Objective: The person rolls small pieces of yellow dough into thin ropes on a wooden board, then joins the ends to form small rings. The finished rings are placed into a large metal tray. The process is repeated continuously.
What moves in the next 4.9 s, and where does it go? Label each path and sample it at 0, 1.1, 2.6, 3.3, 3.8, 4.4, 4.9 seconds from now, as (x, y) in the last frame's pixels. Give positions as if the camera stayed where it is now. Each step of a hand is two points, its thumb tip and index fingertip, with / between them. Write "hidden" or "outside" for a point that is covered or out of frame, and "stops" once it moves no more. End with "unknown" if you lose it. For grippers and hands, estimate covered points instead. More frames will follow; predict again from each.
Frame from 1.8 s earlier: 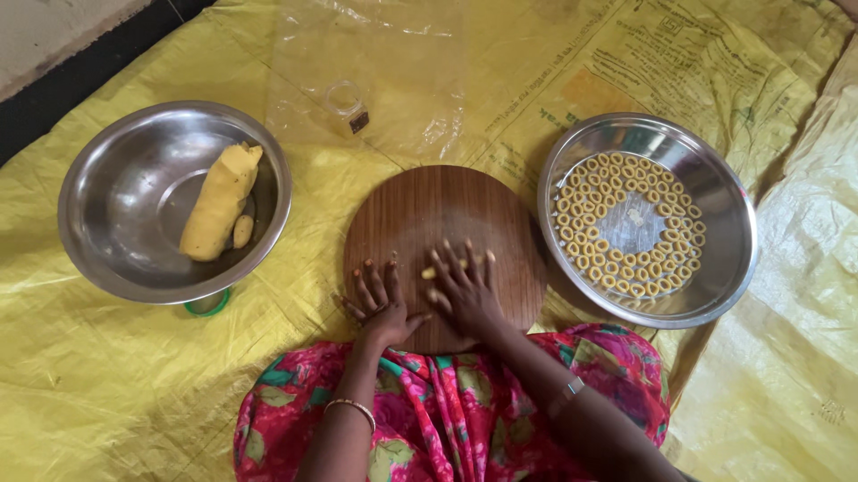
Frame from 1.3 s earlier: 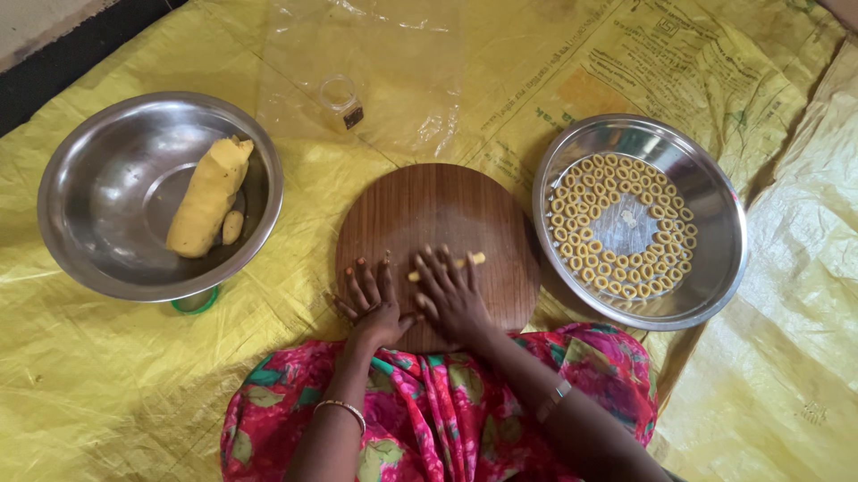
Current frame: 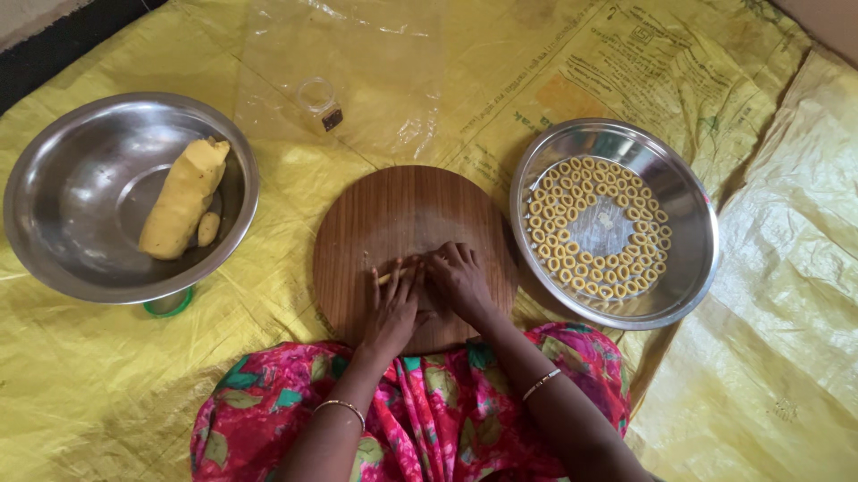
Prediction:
yellow dough rope: (406, 272) (411, 267) (433, 256) (437, 241) (448, 224) (443, 267) (440, 240)
left hand: (435, 314)/(421, 265) (386, 264)/(367, 239) (404, 291)/(351, 251) stops
right hand: (430, 277)/(427, 259) (407, 192)/(397, 176) (404, 289)/(416, 247) (431, 260)/(419, 246) (416, 205)/(439, 173) (453, 279)/(461, 252) (412, 253)/(434, 209)

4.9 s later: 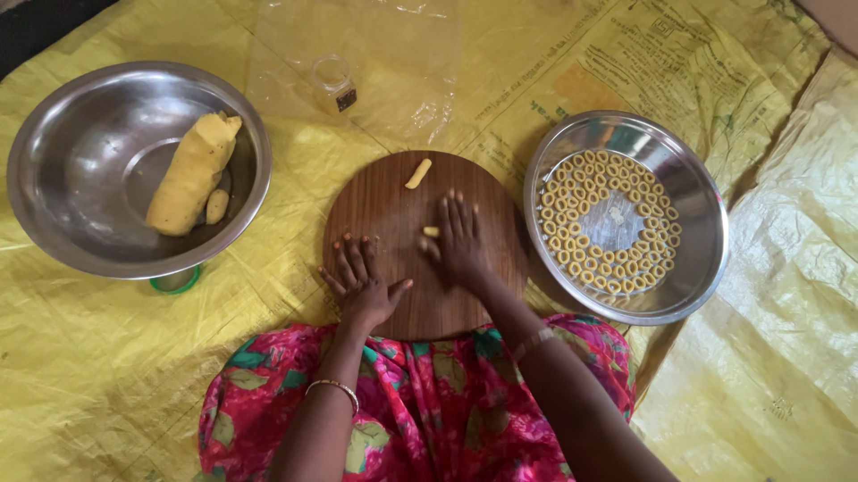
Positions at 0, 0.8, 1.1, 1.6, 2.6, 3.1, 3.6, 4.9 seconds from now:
yellow dough rope: (450, 232) (444, 263) (435, 237) (430, 237) (436, 256) (450, 268) (449, 272) (459, 264)
left hand: (411, 281)/(361, 238) (408, 278)/(361, 240) (377, 252)/(345, 228) (358, 241)/(334, 226) (348, 241)/(332, 230) (356, 247)/(335, 236) (400, 275)/(345, 239) (401, 275)/(347, 240)
right hand: (421, 244)/(446, 200) (417, 302)/(428, 260) (398, 256)/(414, 215) (386, 255)/(399, 214) (410, 286)/(420, 244) (425, 305)/(447, 261) (430, 313)/(454, 268) (446, 299)/(487, 256)

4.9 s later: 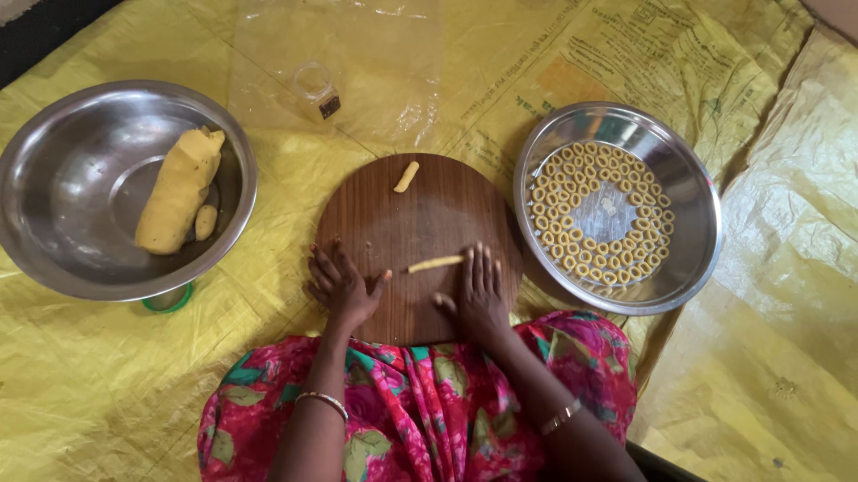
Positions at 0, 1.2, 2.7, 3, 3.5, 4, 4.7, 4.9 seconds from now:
yellow dough rope: (446, 261) (442, 240) (436, 260) (432, 236) (425, 236) (421, 242) (420, 238) (420, 260)
left hand: (390, 275)/(334, 243) (387, 273)/(330, 239) (373, 256)/(331, 236) (362, 254)/(318, 238) (357, 251)/(314, 238) (354, 248)/(312, 235) stops
right hand: (436, 297)/(474, 251) (428, 259)/(457, 217) (395, 310)/(411, 262) (379, 260)/(397, 215) (366, 259)/(380, 215) (361, 266)/(368, 224) (356, 263)/(360, 221) (362, 308)/(363, 265)

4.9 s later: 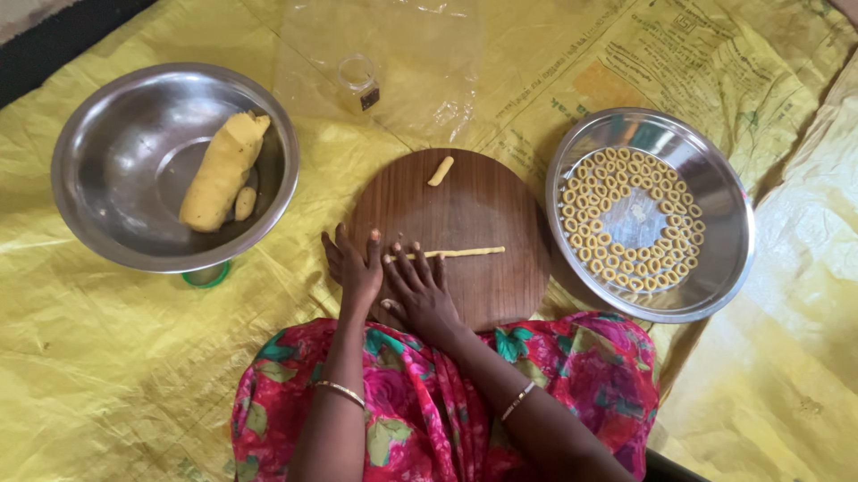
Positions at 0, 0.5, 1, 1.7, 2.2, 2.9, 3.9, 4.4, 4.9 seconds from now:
yellow dough rope: (444, 253) (445, 239) (455, 250) (453, 250) (464, 261) (474, 236) (463, 228) (467, 227) (462, 241)
left hand: (377, 236)/(337, 223) (378, 238)/(338, 225) (379, 239)/(340, 226) (379, 239)/(341, 227) (380, 240)/(341, 228) (380, 241)/(342, 228) (368, 241)/(337, 227) (358, 236)/(334, 227) (358, 237)/(335, 228)
right hand: (384, 297)/(388, 254) (413, 263)/(426, 222) (440, 287)/(452, 247) (451, 281)/(470, 240) (466, 293)/(493, 252) (483, 252)/(518, 215) (434, 252)/(457, 211) (420, 245)/(445, 204) (406, 267)/(434, 222)

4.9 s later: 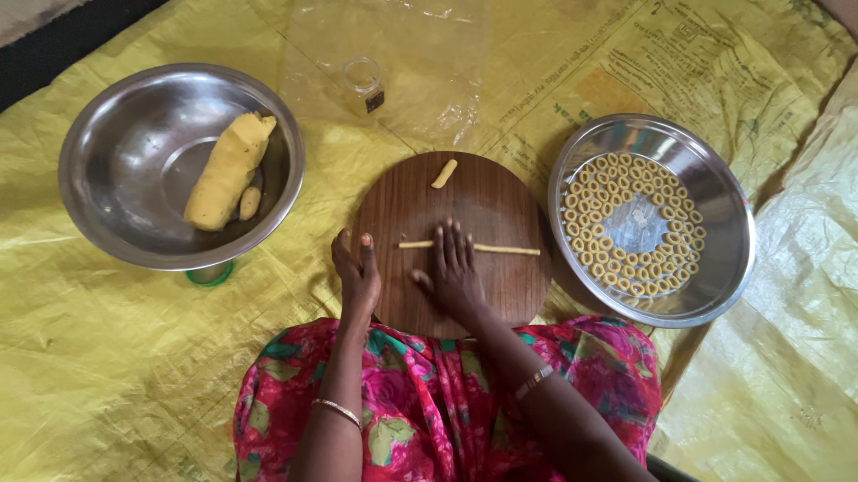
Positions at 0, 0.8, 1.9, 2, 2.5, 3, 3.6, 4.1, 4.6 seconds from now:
yellow dough rope: (469, 246) (465, 236) (458, 244) (459, 231) (454, 240) (455, 242) (455, 240) (453, 242) (447, 248)
left hand: (367, 240)/(343, 231) (363, 237)/(342, 229) (360, 234)/(339, 229) (359, 233)/(337, 227) (355, 234)/(339, 231) (356, 230)/(335, 224) (347, 232)/(328, 230) stops
right hand: (413, 270)/(442, 227) (391, 252)/(415, 210) (376, 263)/(394, 219) (375, 250)/(393, 207) (372, 260)/(380, 218) (370, 266)/(372, 223) (368, 270)/(369, 223) (367, 263)/(368, 220) (363, 296)/(366, 252)

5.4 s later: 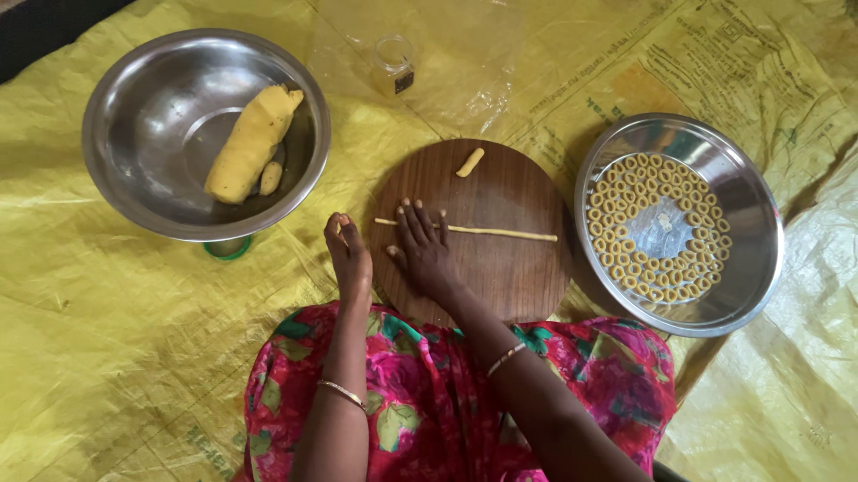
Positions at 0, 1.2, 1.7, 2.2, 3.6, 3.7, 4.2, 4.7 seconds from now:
right hand: (391, 249)/(403, 209) (414, 280)/(432, 235) (417, 262)/(439, 218) (442, 261)/(456, 219) (482, 242)/(508, 207) (485, 238)/(512, 203) (494, 238)/(520, 206) (503, 241)/(533, 211)

